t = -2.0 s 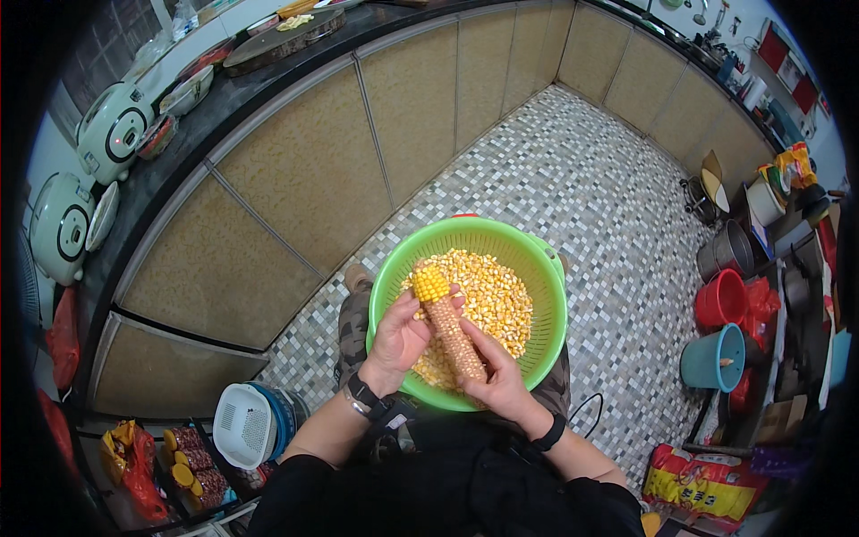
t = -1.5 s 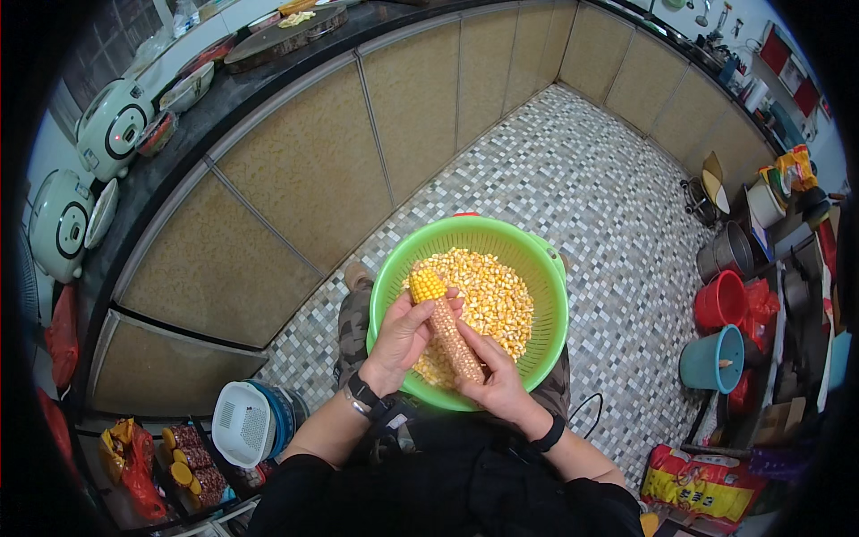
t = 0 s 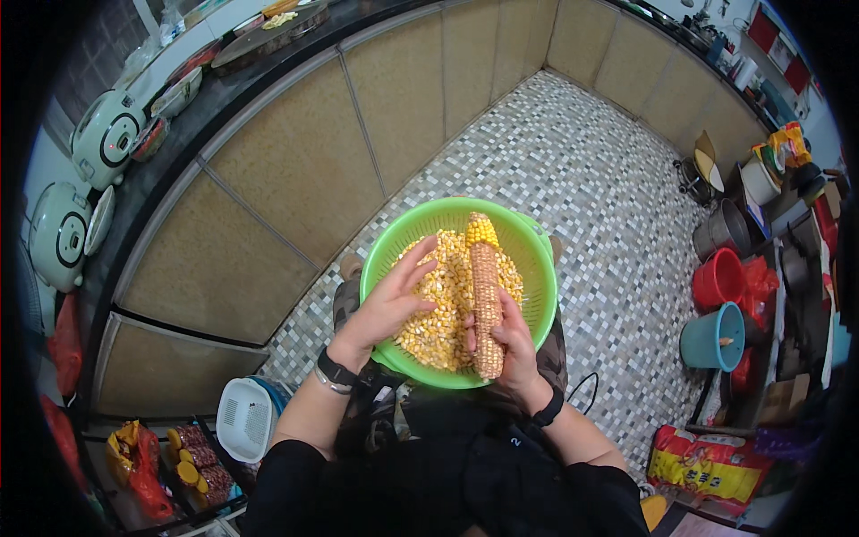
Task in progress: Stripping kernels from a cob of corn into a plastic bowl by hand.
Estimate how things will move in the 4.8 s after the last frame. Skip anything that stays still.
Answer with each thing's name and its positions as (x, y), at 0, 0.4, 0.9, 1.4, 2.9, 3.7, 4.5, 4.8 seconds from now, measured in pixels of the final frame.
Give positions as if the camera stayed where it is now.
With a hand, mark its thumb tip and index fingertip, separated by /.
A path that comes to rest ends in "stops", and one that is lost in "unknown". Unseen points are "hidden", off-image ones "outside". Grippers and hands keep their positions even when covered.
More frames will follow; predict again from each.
partly stripped corn cob: (486, 295) (474, 306) (449, 319) stops
left hand: (423, 290)/(431, 240) (429, 273)/(438, 256) (420, 273)/(444, 267) (422, 278)/(445, 266) (426, 280)/(445, 267) (424, 281)/(445, 270) (422, 279)/(447, 269) (416, 276)/(445, 271)
right hand: (496, 325)/(487, 285) (482, 331)/(468, 297) (448, 349)/(449, 309) (448, 349)/(451, 308) (453, 347)/(451, 309) stops

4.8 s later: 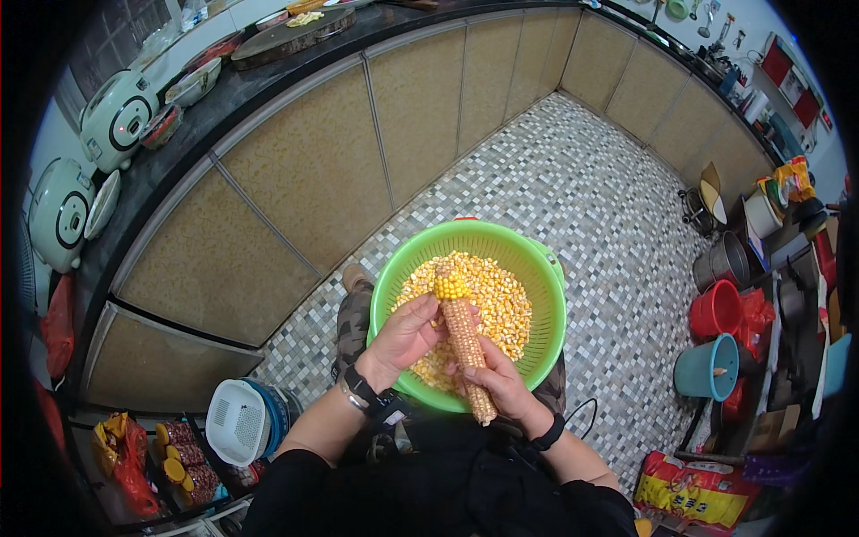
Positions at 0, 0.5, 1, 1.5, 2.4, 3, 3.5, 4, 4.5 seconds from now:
left hand: (430, 297)/(458, 293) (445, 315)/(453, 291) (432, 303)/(452, 295) (431, 304)/(455, 292) (436, 302)/(457, 290) (424, 291)/(456, 290) (427, 296)/(457, 293) stops

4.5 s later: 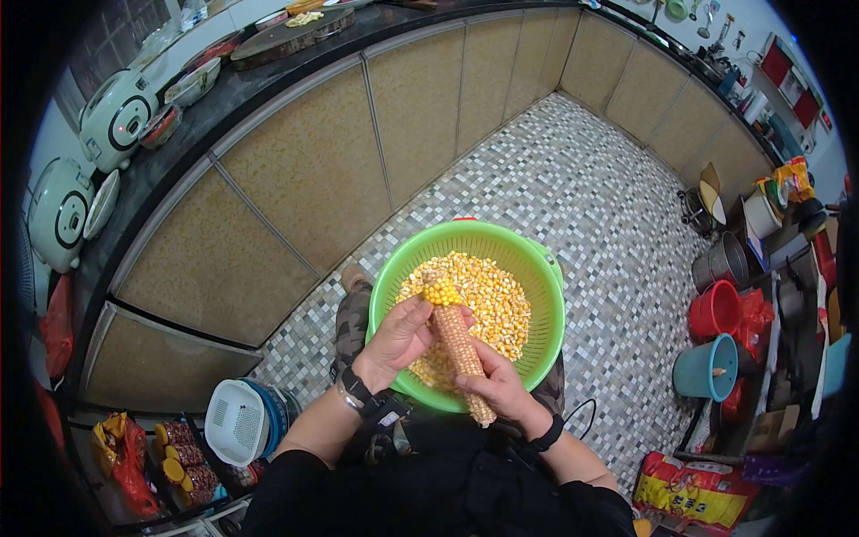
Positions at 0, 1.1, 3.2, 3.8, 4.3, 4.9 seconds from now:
left hand: (425, 301)/(453, 291) (432, 303)/(454, 291) (426, 303)/(449, 287) (431, 301)/(441, 283) stops

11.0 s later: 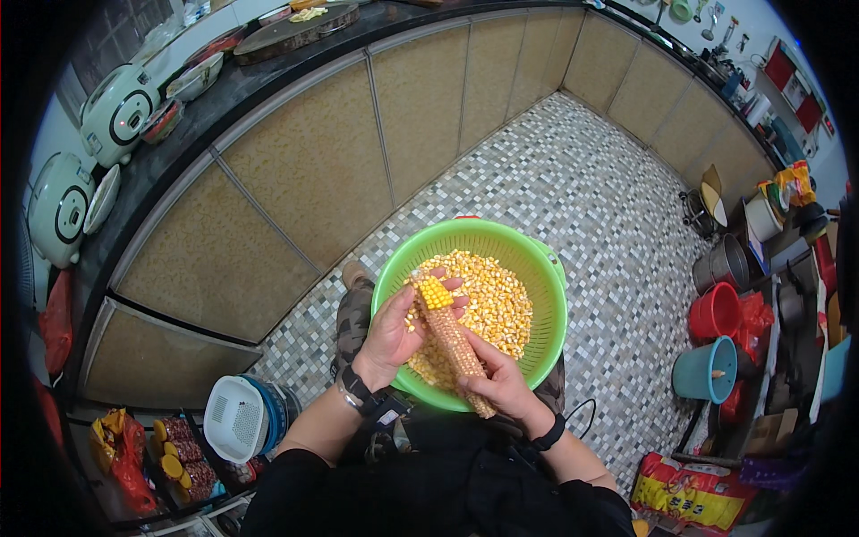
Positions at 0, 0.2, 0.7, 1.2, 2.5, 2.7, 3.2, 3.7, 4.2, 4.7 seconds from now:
partly stripped corn cob: (454, 342) (455, 343) (450, 343) (465, 336) (455, 328) (459, 332) (454, 323) stops
left hand: (409, 285)/(440, 270) (418, 290)/(441, 269) (404, 281)/(438, 274) (427, 299)/(444, 279) (425, 283)/(450, 279) (427, 287)/(449, 282) (427, 285)/(445, 274) (415, 280)/(441, 273) stops
right hand: (459, 381)/(459, 330) (459, 380)/(460, 330) (457, 381)/(459, 329) (466, 371)/(475, 322) stops

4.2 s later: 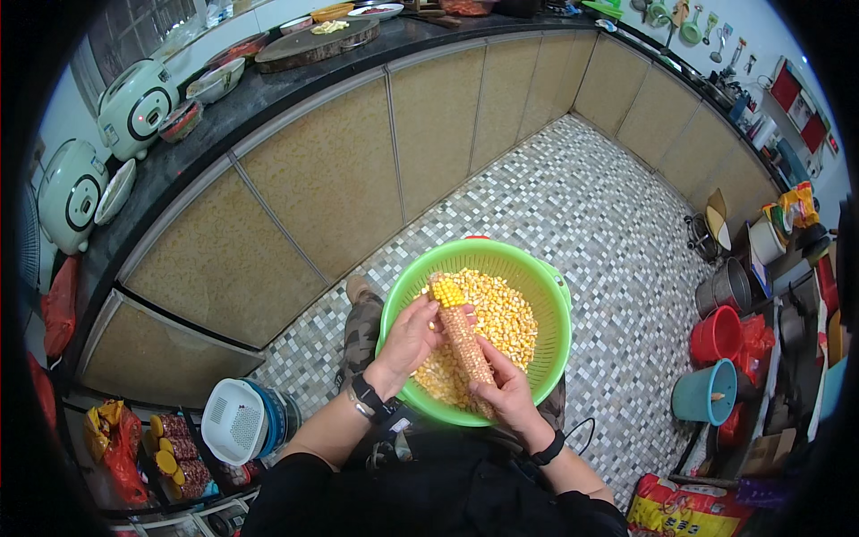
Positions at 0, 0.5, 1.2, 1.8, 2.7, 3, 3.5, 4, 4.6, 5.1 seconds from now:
left hand: (430, 297)/(453, 290) (426, 295)/(449, 292) (422, 291)/(450, 287) (414, 288)/(440, 286) (431, 301)/(447, 285) (438, 305)/(449, 287) (440, 307)/(452, 289) (432, 302)/(450, 294) stops

